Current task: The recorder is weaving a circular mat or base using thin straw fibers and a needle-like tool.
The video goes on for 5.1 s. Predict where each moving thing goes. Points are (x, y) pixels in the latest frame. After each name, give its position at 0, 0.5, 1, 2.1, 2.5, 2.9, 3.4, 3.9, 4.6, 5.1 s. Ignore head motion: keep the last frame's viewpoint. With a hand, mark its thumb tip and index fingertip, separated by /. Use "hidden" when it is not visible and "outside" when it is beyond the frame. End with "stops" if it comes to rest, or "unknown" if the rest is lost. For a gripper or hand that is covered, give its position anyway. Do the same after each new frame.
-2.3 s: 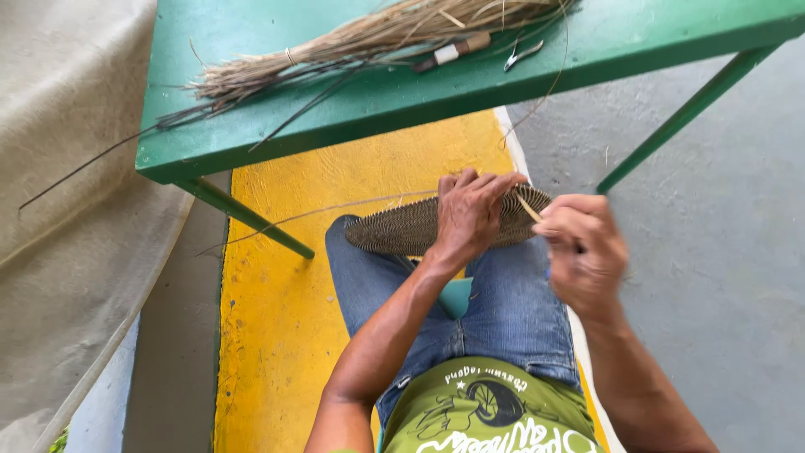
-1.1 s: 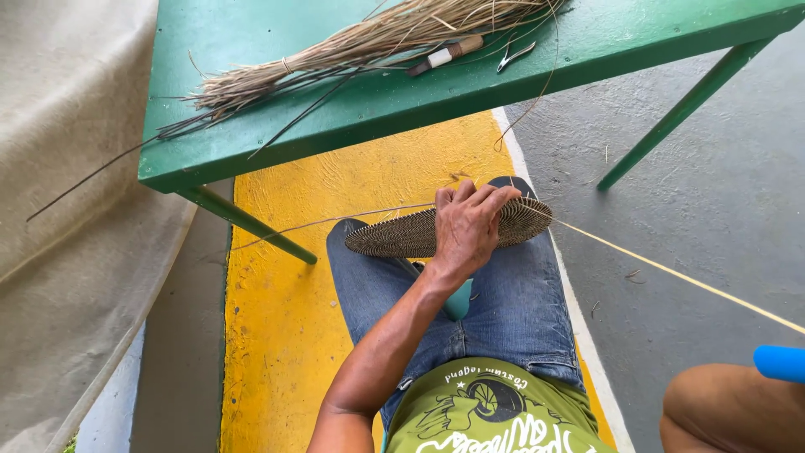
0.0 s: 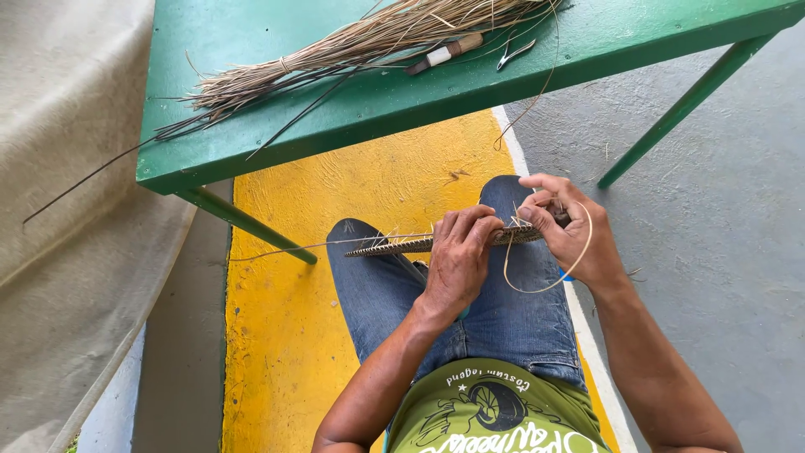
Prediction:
oval woven mat: (447, 242) (446, 243) (445, 244) (445, 252) (444, 248) (448, 229) (452, 222) (448, 226) (445, 220) (442, 216)
awl with blue and wooden handle: (561, 224) (554, 218) (544, 217) (555, 260) (555, 256) (571, 264) (551, 263) (562, 199) (537, 202) (574, 202)
pale straw weaving strand: (556, 283) (550, 268) (539, 259) (557, 291) (552, 260) (556, 189) (557, 134) (563, 120) (495, 101) (530, 178)
left hand: (499, 237)/(499, 223) (500, 238)/(499, 224) (500, 238)/(499, 225) (499, 257)/(491, 249) (494, 257)/(492, 250) (498, 216)/(496, 209) (504, 179)/(506, 177) (506, 192)/(508, 188) (493, 177)/(513, 163) (496, 180)/(515, 164)
right hand: (524, 209)/(525, 182) (518, 210)/(522, 178) (510, 218)/(506, 182) (518, 256)/(526, 240) (515, 251)/(526, 240) (564, 218)/(567, 205) (525, 254)/(523, 252) (529, 182)/(535, 176) (516, 179)/(524, 173) (531, 178)/(535, 174)

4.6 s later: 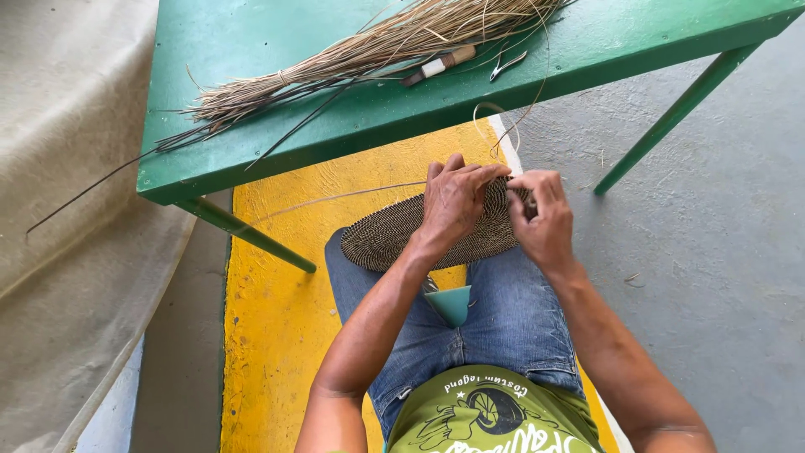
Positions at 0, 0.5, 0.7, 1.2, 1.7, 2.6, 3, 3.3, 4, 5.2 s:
oval woven mat: (440, 225) (437, 221) (442, 228) (441, 232) (440, 232) (436, 240) (436, 241) (437, 239) stops
awl with blue and wooden handle: (531, 206) (565, 206) (549, 211) (714, 302) (608, 197) (537, 195) (533, 199) (533, 197) (549, 199) (526, 154)
pale straw weaving strand: (488, 108) (522, 183) (504, 207) (597, 240) (550, 254) (534, 226) (529, 213) (526, 206) (521, 179) (512, 127)
left hand: (487, 182)/(507, 169) (490, 185)/(508, 169) (493, 186)/(508, 172) (493, 185)/(499, 169) (484, 195)/(491, 191) (488, 212)/(487, 205) (490, 212)/(489, 204) (495, 211)/(491, 203) (494, 207)/(492, 202) (487, 209)/(508, 193)
right hand: (510, 184)/(517, 178) (523, 183)/(527, 179) (527, 188)/(527, 187) (775, 283)/(749, 301) (572, 167)/(568, 160) (507, 192)/(506, 189) (502, 195)/(505, 201) (501, 195)/(501, 198) (515, 191)/(514, 185) (496, 150)/(497, 155)

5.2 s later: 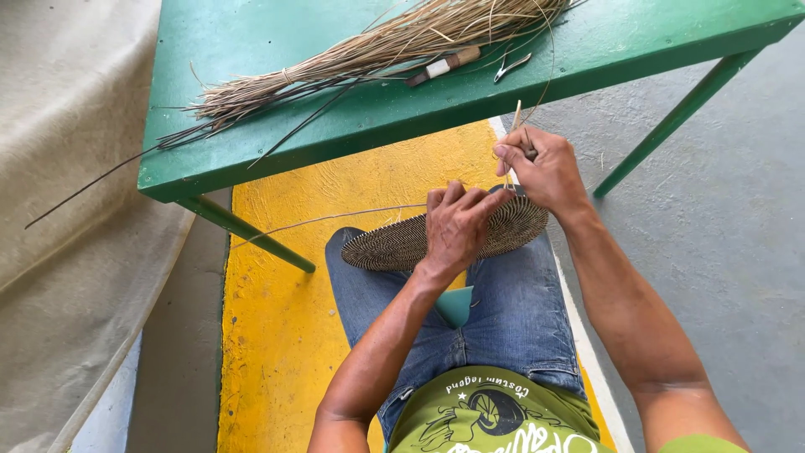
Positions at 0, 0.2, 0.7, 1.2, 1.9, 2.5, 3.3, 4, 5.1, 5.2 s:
oval woven mat: (444, 233) (443, 228) (444, 234) (441, 232) (444, 236) (444, 239) (446, 237) (437, 251) stops
awl with blue and wooden handle: (530, 152) (540, 166) (544, 227) (653, 274) (544, 241) (523, 275) (549, 257) (545, 252) (708, 226) (761, 252)
pale straw weaving strand: (516, 126) (494, 114) (508, 199) (576, 233) (551, 153) (595, 200) (587, 213) (581, 295) (586, 208) (600, 224)
left hand: (491, 207)/(512, 190) (489, 200)/(508, 183) (490, 201)/(507, 182) (494, 199)/(509, 185) (497, 206)/(492, 197) (501, 217)/(496, 212) (499, 214)/(494, 208) (491, 255)/(471, 252) (494, 219)/(491, 213) (495, 217)/(492, 214)
right hand: (500, 148)/(500, 153) (512, 158)/(512, 151) (507, 201)/(510, 198) (655, 247)/(666, 251) (524, 245)/(523, 210) (515, 241)/(507, 233) (524, 251)/(529, 240) (510, 248)/(516, 238) (730, 183)/(708, 194) outside/(756, 244)

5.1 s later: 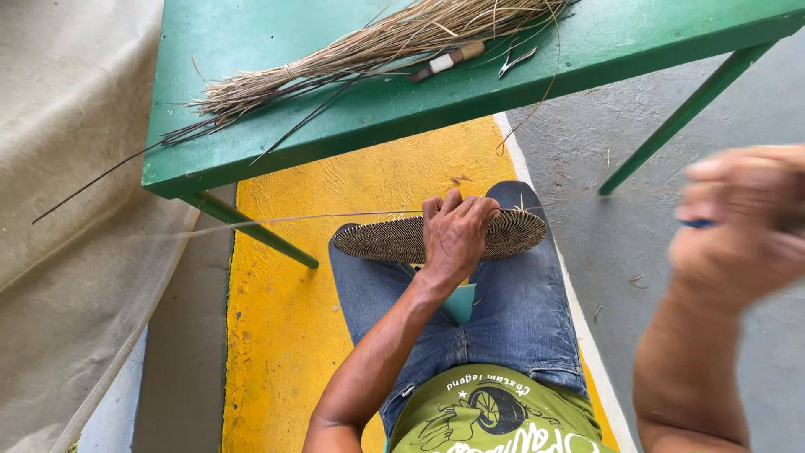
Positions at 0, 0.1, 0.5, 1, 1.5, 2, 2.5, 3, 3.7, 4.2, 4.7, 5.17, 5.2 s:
awl with blue and wooden handle: (717, 223) (770, 251) (652, 201) (560, 199) (548, 204) (545, 205) (542, 203) (546, 205) (559, 186) (555, 208) (552, 240) (549, 233) (560, 237)
pale straw weaving strand: (591, 204) (605, 220) (585, 274) (556, 243) (545, 248) (534, 237) (527, 224) (511, 210) (545, 129) (519, 183) (514, 205) (509, 184) (515, 195)
left hand: (498, 214)/(495, 209) (498, 213)/(495, 210) (504, 215)/(500, 213) (505, 221)/(500, 217) (506, 226)/(503, 219) (504, 225)/(500, 223) (502, 226)/(500, 225) (496, 219)/(505, 203) (500, 215)/(514, 199) (495, 197)/(515, 185) stops
right hand: (740, 179)/(718, 190) outside/(765, 242) (630, 168)/(626, 159) (527, 191)/(530, 189) (517, 209)/(517, 205) (517, 205)/(515, 210) (513, 212)/(512, 219) (515, 211)/(513, 212) (531, 179)/(537, 181) (532, 195)/(534, 188) (520, 216)/(527, 208) (518, 208)/(522, 202) (530, 210)/(534, 205)

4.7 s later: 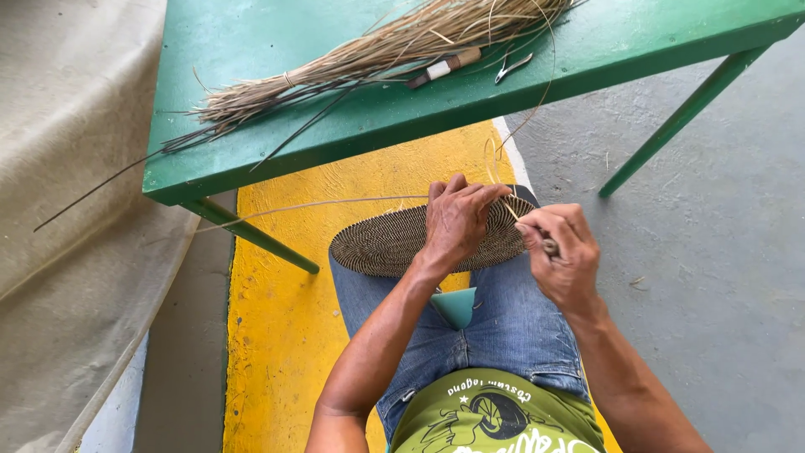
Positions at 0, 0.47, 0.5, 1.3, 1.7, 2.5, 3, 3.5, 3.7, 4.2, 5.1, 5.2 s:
oval woven mat: (435, 237) (435, 239) (435, 239) (435, 244) (432, 248) (433, 251) (434, 252) (435, 252) (435, 253) (434, 249) (437, 242) (436, 241)
awl with blue and wooden handle: (548, 245) (545, 238) (556, 243) (586, 214) (544, 202) (538, 208) (533, 212) (536, 212) (538, 211) (546, 220) (533, 178) (544, 193)
pale straw weaving strand: (511, 211) (505, 190) (512, 201) (536, 272) (559, 247) (546, 251) (550, 234) (555, 233) (559, 226) (525, 237) (518, 146) (507, 181)
left hand: (494, 201)/(508, 191) (495, 203)/(510, 193) (495, 203)/(510, 193) (487, 215)/(493, 206) (489, 223)/(487, 210) (490, 229)/(489, 222) (491, 230)/(490, 227) (492, 232)/(491, 228) (493, 232)/(492, 228) (490, 220)/(492, 212) (485, 216)/(507, 198) (483, 213)/(505, 195)
right hand: (517, 222)/(523, 214) (515, 214)/(518, 208) (526, 216)/(530, 211) (557, 192)/(548, 180) (512, 196)/(511, 194) (513, 204)/(516, 204) (505, 216)/(505, 221) (507, 219)/(506, 224) (509, 214)/(506, 223) (510, 216)/(515, 205) (500, 188)/(502, 184) (510, 191)/(515, 182)

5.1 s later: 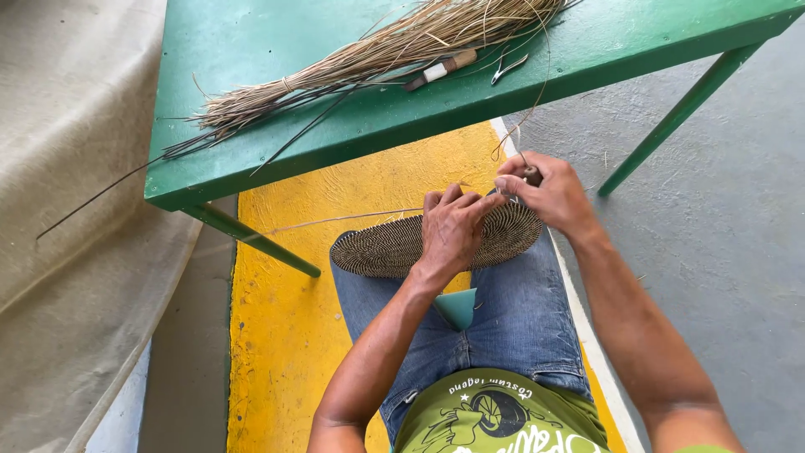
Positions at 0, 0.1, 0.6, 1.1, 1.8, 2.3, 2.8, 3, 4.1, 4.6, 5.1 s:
awl with blue and wooden handle: (531, 176) (542, 191) (531, 236) (666, 278) (550, 205) (533, 205) (528, 210) (528, 210) (531, 211) (535, 226) (532, 180)
pale straw weaving strand: (516, 145) (506, 180) (504, 214) (542, 227) (536, 257) (543, 240) (519, 244) (523, 231) (532, 233) (545, 182) (493, 165)
left hand: (484, 215)/(505, 197) (483, 211)/(504, 194) (488, 207)/(500, 191) (484, 205)/(502, 192) (480, 217)/(483, 206) (485, 223)/(481, 219) (486, 225)/(481, 221) (485, 226)/(483, 222) (486, 229)/(483, 226) (483, 216)/(487, 209) (474, 213)/(499, 191)
right hand: (498, 186)/(501, 182) (509, 190)/(513, 180) (501, 212)/(504, 209) (622, 240)/(624, 233) (517, 194)/(513, 184) (504, 201)/(505, 198) (499, 211)/(498, 213) (500, 213)/(500, 217) (502, 219)/(499, 222) (505, 214)/(512, 206) (504, 180)/(508, 169)

